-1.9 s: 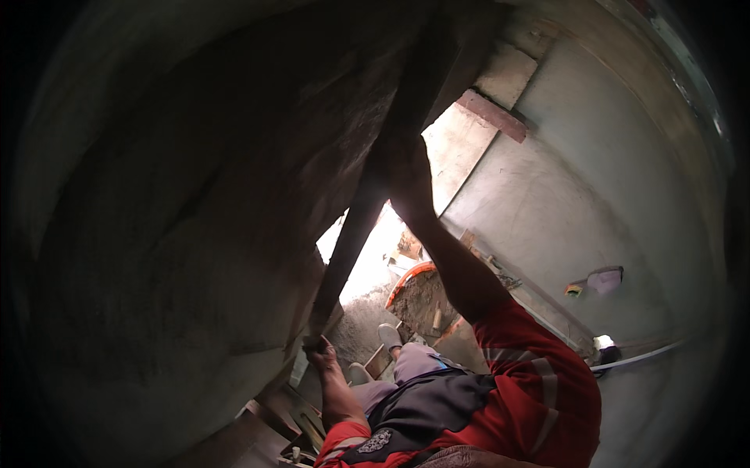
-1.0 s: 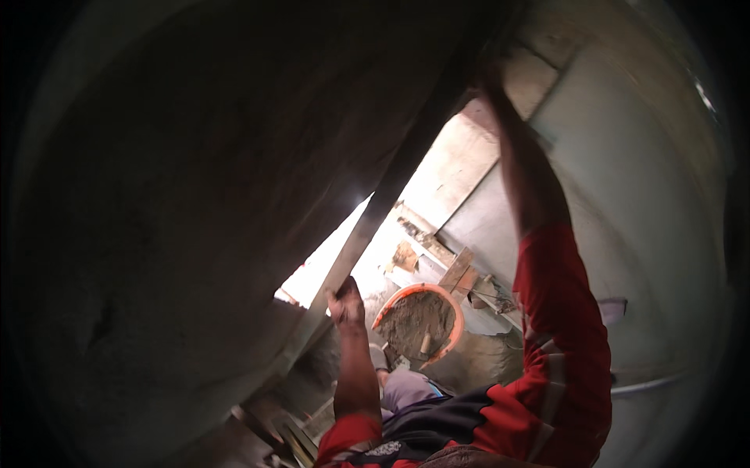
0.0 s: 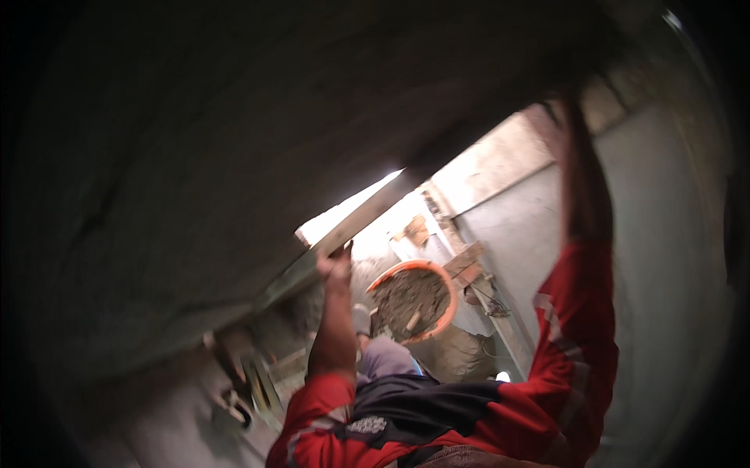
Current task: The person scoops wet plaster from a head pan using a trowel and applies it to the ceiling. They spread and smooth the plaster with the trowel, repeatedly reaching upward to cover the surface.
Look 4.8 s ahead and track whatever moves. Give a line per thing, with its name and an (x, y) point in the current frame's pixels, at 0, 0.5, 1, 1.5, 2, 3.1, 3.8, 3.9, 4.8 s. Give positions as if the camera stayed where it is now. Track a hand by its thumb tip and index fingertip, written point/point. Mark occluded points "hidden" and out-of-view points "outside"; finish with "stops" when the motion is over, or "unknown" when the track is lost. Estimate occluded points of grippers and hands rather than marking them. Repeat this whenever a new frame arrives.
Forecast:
long metal screed bar: (410, 178) (434, 167) (411, 175) (382, 181) (363, 197) (335, 209) (315, 243) (316, 242) (316, 221)
left hand: (319, 244)/(329, 231) (316, 242)/(326, 232) (296, 255)/(302, 245) (269, 269)/(278, 256) (260, 276)/(269, 264) (241, 289)/(250, 277) (246, 290)/(255, 279) (246, 290)/(257, 277) (230, 293)/(240, 280)
right hand: (571, 60)/(559, 58) (596, 62)/(582, 58) (580, 60)/(571, 52) (556, 56)/(549, 53) (553, 56)/(543, 49) (511, 65)/(513, 54) (532, 80)/(548, 62) (523, 78)/(540, 59) (505, 67)/(507, 53)

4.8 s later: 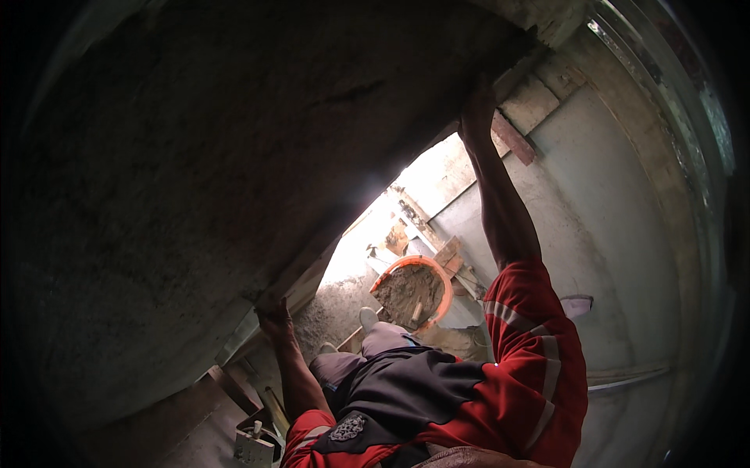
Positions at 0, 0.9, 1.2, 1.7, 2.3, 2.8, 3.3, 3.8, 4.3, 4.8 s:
long metal screed bar: (357, 199) (335, 211) (329, 212) (318, 209) (301, 277) (348, 286) (289, 334) (301, 329) (295, 330) (286, 330)
left hand: (254, 308)/(262, 293) (232, 324)/(237, 309) (222, 330)/(229, 314) (213, 337)/(219, 322) (236, 348)/(235, 338) (306, 326)/(307, 330) (263, 365)/(244, 350) (296, 340)/(275, 324) (298, 341)/(284, 325) (278, 338)/(264, 330)
right hand: (472, 81)/(469, 73) (459, 81)/(459, 72) (451, 82)/(443, 80) (428, 84)/(419, 78) (422, 151)/(433, 118) (398, 253)/(391, 245) (296, 340)/(282, 325) (307, 329)/(291, 317) (301, 333)/(298, 327) (316, 326)/(302, 320)

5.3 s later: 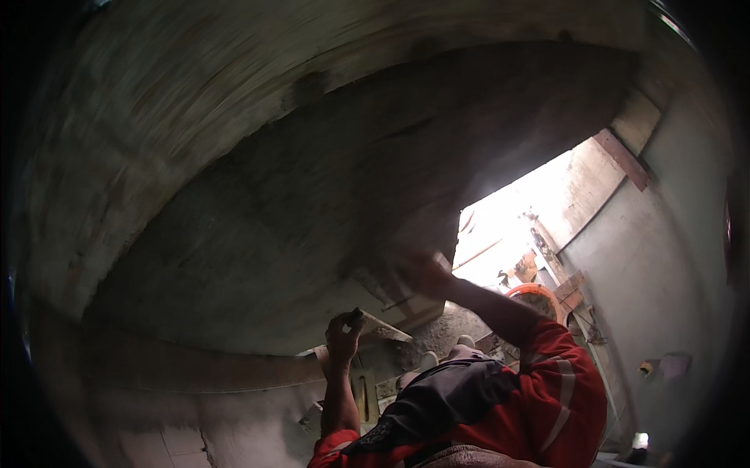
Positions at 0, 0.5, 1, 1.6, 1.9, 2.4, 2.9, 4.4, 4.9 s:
long metal screed bar: (382, 329) (388, 333) (382, 333) (365, 332) (363, 336) (385, 327) (396, 309) (463, 283) (455, 279)
left hand: (361, 322)/(353, 314) (357, 326)/(348, 320) (355, 327)/(346, 321) (355, 329)/(346, 323) (355, 325)/(348, 319) (367, 321)/(360, 318) (393, 316)/(388, 300) unknown
right hand: (407, 270)/(400, 255) (401, 132)/(401, 99) (540, 45)/(544, 38) (399, 57)/(379, 30) (395, 63)/(370, 41) (407, 261)/(401, 256) (399, 325)/(402, 316) (462, 286)/(462, 284) (457, 283)/(458, 278)

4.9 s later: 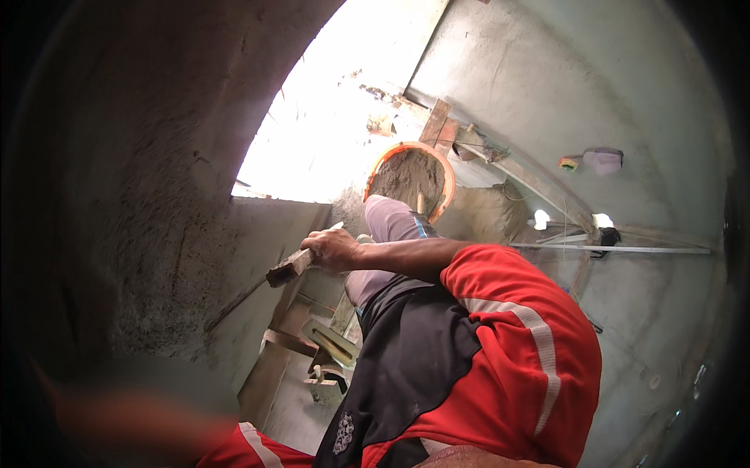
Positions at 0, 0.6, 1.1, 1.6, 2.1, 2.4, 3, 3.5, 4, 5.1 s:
long metal screed bar: (305, 256) (302, 222) (326, 157) (348, 79) (410, 27) (395, 19) (359, 9) (322, 85) (320, 63) (323, 31)
right hand: (311, 260)/(308, 251) (302, 238)/(308, 226) (323, 174)/(320, 165) (351, 102)/(346, 95) outside outside outside outside outside outside

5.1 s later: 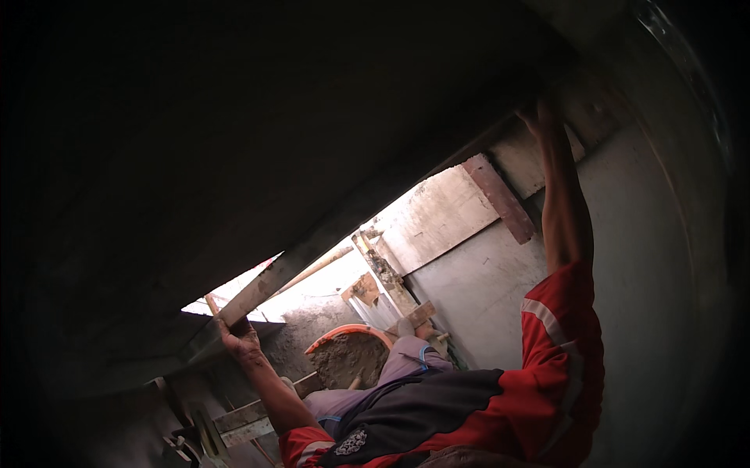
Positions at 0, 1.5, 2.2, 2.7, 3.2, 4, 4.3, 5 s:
long metal screed bar: (346, 222) (350, 243) (314, 259) (294, 260) (306, 254) (327, 219) (315, 219) (266, 236)
left hand: (218, 317)/(224, 309) (266, 307)/(272, 296) (250, 309)/(252, 300) (227, 313)/(230, 303) (229, 321)/(230, 306) (193, 338)/(195, 327) (180, 344)/(181, 332) (162, 355)/(158, 346)
right hand: (517, 100)/(530, 77) (529, 102)/(527, 108) (531, 91)/(531, 90) (507, 99)/(510, 93) (506, 110)/(512, 97) (514, 80)/(506, 72) (508, 75)/(500, 67) (481, 68)/(460, 64)

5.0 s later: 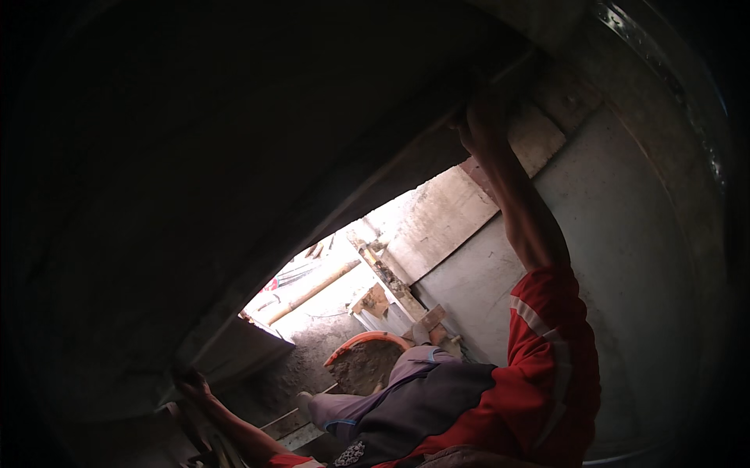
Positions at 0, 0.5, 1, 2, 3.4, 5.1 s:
long metal screed bar: (299, 232) (271, 238) (235, 253) (238, 392) (389, 289) (452, 197)
left hand: (180, 371)/(175, 362) (174, 374)/(162, 367) (163, 400)/(152, 400) (253, 397)/(246, 391) (285, 388)/(286, 381) (376, 269)/(380, 259)
right hand: (477, 76)/(459, 74) (443, 94)/(441, 84) (376, 120)/(380, 104) (225, 423)/(215, 420) (413, 282)/(411, 279) (542, 108)/(537, 114)

